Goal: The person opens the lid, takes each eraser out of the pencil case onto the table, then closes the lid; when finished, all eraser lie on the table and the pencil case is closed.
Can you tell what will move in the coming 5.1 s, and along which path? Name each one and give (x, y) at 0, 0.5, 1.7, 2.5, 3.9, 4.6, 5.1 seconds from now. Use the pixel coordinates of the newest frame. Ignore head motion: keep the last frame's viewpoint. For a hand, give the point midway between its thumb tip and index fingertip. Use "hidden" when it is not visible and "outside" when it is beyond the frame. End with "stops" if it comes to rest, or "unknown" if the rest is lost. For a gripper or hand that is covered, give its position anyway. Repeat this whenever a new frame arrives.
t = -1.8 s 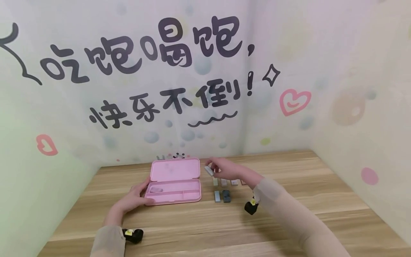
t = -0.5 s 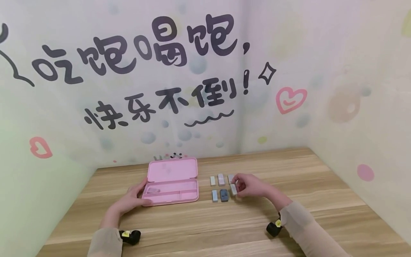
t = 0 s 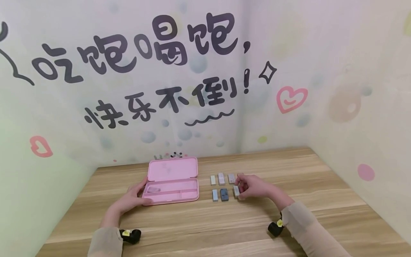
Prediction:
right hand: (237, 192) (236, 192) (232, 188) (181, 177) (155, 187) stops

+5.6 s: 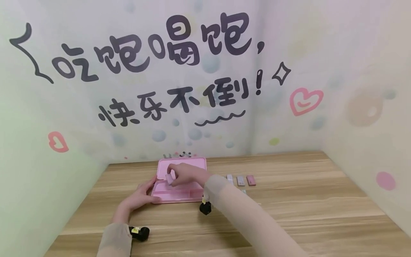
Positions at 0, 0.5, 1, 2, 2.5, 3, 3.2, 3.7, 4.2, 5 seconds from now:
lilac-pink eraser: (170, 179) (186, 183) (206, 184) (252, 189) (256, 191) stops
right hand: (170, 180) (185, 184) (206, 185) (252, 190) (256, 192) (256, 195) (257, 195) (240, 185) (206, 183) (201, 189)

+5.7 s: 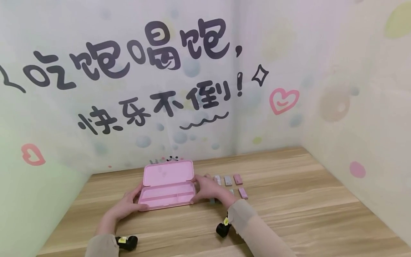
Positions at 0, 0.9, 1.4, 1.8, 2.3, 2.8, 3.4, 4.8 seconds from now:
pink pencil case: (168, 186) (168, 186) (167, 184) (168, 184) (167, 188) (167, 193) (166, 195) (170, 195)
right hand: (189, 191) (189, 182) (190, 163) (191, 161) (190, 167) (187, 185) (185, 192) (190, 196)

